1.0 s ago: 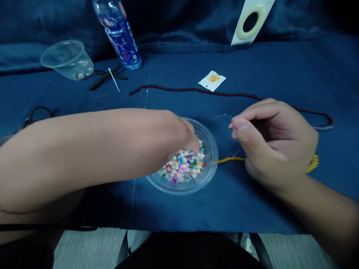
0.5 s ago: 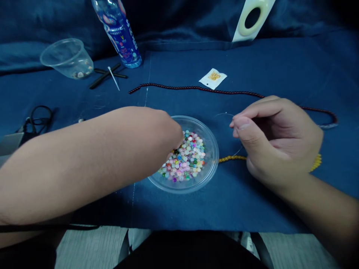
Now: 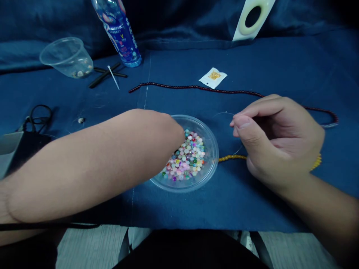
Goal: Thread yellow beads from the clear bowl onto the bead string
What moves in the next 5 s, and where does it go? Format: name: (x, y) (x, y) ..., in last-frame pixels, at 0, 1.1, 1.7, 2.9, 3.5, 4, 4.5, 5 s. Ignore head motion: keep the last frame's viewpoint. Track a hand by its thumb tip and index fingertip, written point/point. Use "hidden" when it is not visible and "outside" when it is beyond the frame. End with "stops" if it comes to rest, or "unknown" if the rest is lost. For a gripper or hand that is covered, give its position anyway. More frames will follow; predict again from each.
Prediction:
string of yellow beads: (239, 156) outside hidden outside outside outside stops
left hand: (162, 151)/(164, 151) (195, 159)/(185, 154) (197, 161)/(180, 155) stops
right hand: (238, 118)/(238, 125) (226, 145)/(227, 151) (228, 149)/(230, 158) (225, 148)/(226, 157) (226, 146)/(228, 156) stops

